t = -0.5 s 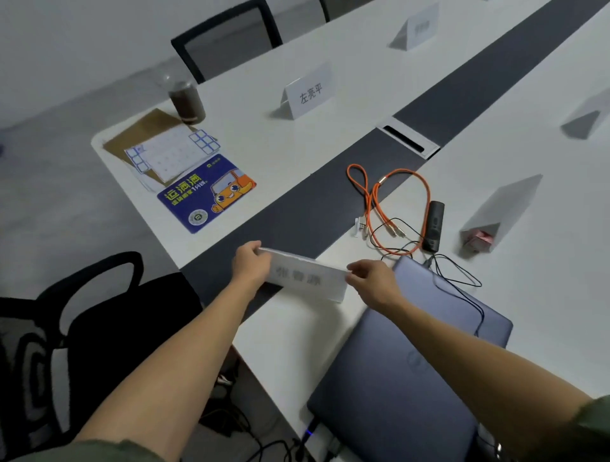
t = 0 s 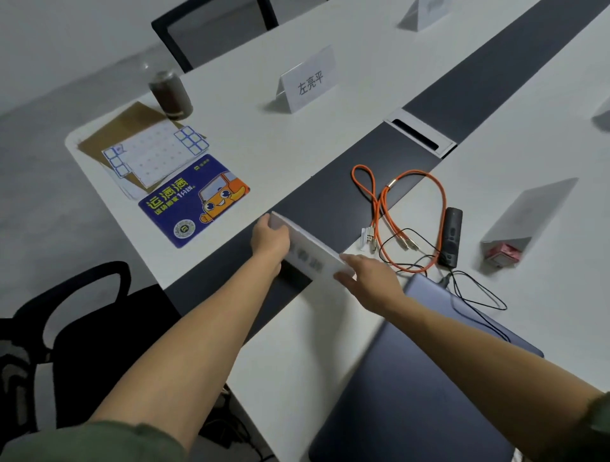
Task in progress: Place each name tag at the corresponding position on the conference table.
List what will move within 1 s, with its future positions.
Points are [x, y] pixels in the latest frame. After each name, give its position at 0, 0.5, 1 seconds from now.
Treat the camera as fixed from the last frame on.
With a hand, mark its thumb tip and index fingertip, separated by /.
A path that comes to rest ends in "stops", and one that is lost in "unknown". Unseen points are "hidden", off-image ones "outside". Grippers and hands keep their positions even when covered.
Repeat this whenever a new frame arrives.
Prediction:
white folded name tag: [309, 253] [318, 210] [317, 203]
left hand: [282, 229]/[267, 214] [300, 196]/[293, 179] [290, 249]/[275, 228]
right hand: [336, 271]/[339, 258] [337, 223]/[341, 222] [335, 228]/[345, 203]

